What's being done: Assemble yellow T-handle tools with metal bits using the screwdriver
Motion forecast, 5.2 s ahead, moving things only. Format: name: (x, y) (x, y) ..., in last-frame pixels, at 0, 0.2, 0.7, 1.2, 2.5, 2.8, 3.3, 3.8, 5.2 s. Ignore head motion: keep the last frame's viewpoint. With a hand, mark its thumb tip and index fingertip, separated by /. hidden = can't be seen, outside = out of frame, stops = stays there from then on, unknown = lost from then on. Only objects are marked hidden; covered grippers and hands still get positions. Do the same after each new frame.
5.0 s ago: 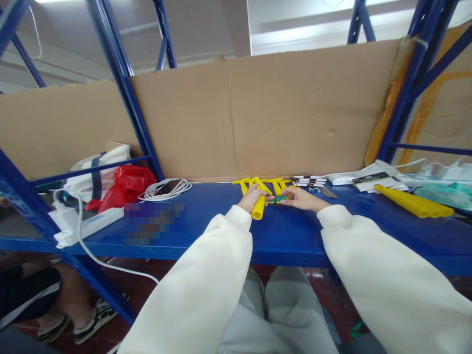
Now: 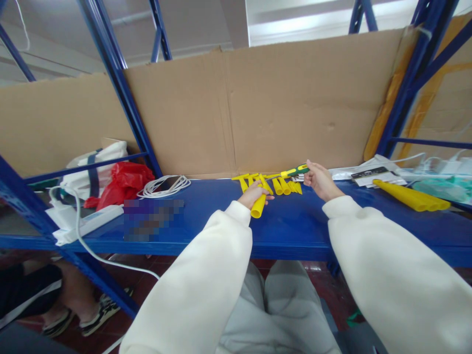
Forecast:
green and yellow screwdriver: (291, 173) (289, 170) (290, 172) (290, 169) (290, 172) (289, 170) (291, 173) (289, 172) (299, 180)

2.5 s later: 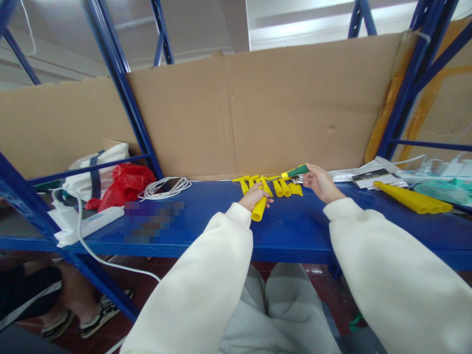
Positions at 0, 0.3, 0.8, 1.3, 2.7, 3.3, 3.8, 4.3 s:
green and yellow screwdriver: (291, 174) (289, 172) (291, 175) (289, 174) (300, 182) (292, 198) stops
yellow T-handle scraper: hidden (260, 203) (261, 204) (260, 203) (258, 198) (262, 199) (261, 196) (262, 194)
right hand: (301, 161)/(306, 169) (299, 161)/(305, 170) (302, 158)/(305, 169) (299, 160)/(303, 170) (308, 165)/(312, 171) (302, 187)/(305, 196) (306, 188)/(306, 194) (312, 177)/(314, 171)

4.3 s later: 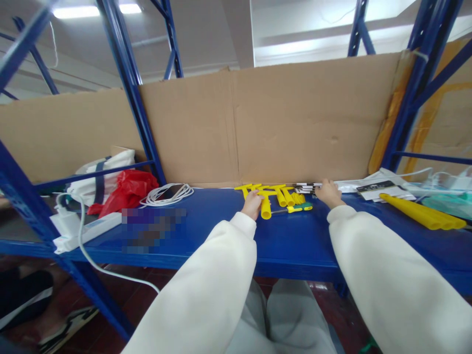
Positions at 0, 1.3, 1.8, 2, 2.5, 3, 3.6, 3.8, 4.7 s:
yellow T-handle scraper: (265, 204) (253, 192) (263, 198) (267, 201) (280, 209) (290, 209) (288, 214) (292, 218) (336, 193)
black and white card sleeve: (319, 188) (282, 176) (266, 189) (265, 190) (269, 188) (273, 182) (270, 192) (269, 194) (323, 162)
left hand: (265, 198)/(259, 188) (251, 186)/(250, 179) unknown
right hand: (316, 187)/(319, 182) (287, 179)/(295, 179) (272, 190)/(281, 189) (270, 191)/(280, 190) (272, 187)/(282, 188) (282, 183)/(290, 184) (280, 191)/(282, 187) (272, 203)/(270, 191) (323, 182)/(314, 171)

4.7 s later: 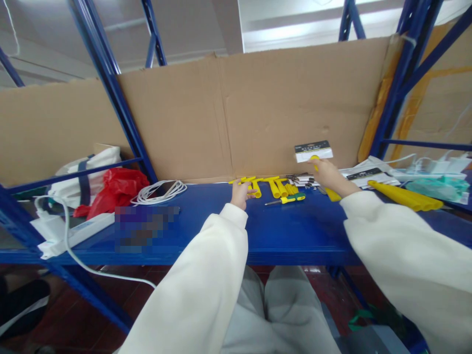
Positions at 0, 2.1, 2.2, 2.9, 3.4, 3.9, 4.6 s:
yellow T-handle scraper: (327, 182) (382, 196) stops
black and white card sleeve: (313, 151) (358, 178) stops
yellow T-handle scraper: (235, 183) (235, 183) (239, 187) (232, 171) (240, 174) (265, 190) (264, 191)
flat metal blade: (324, 191) (324, 191) (324, 191) (324, 191) (324, 191) (292, 171) (275, 180)
left hand: (251, 182)/(241, 177) (247, 191)/(238, 186) (246, 190)/(241, 188) (247, 177)/(242, 175) (247, 179)/(246, 178) (267, 195)/(264, 189) (266, 194)/(264, 189)
right hand: (314, 172)/(305, 161) (310, 179)/(303, 178) (313, 178)/(307, 178) (318, 185)/(323, 179) (323, 187)/(325, 181) (295, 170)/(301, 175) (279, 186)/(286, 189)

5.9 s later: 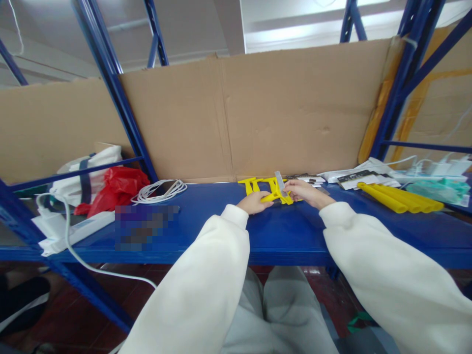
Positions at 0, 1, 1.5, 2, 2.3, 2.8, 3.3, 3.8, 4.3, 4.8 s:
flat metal blade: (281, 183) (280, 184) (282, 187) (287, 192) (288, 193) (286, 193) (285, 194) (283, 192) (278, 191) (276, 195)
left hand: (273, 203)/(273, 197) (270, 200)/(270, 194) (271, 200)/(269, 195) (273, 204)/(272, 198) (273, 205)/(273, 199) (269, 199)/(279, 188) (271, 201)/(283, 192) (271, 199)/(281, 191) (268, 197)/(276, 188) (268, 199)/(275, 191)
right hand: (281, 191)/(284, 190) (282, 189)/(286, 190) (285, 192)/(288, 193) (285, 192)/(285, 191) (286, 191)/(286, 191) (280, 190)/(284, 189) (275, 190)/(284, 190) (287, 184)/(288, 186) (313, 186)/(310, 180) (306, 183)/(302, 184)

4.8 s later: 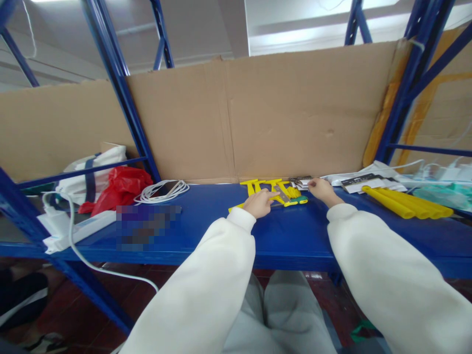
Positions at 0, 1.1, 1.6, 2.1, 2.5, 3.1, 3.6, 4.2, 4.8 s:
small yellow clamp plate: (294, 192) (294, 192) (294, 192) (294, 192) (294, 192) (305, 191) (308, 187) (305, 185) (287, 190)
right hand: (310, 186)/(305, 186) (295, 195)/(302, 193) (304, 197)/(308, 197) (310, 197)/(309, 199) (308, 199)/(309, 201) (306, 193)/(309, 193) (309, 178)/(310, 177) (306, 186)/(304, 181) (284, 186)/(282, 177)

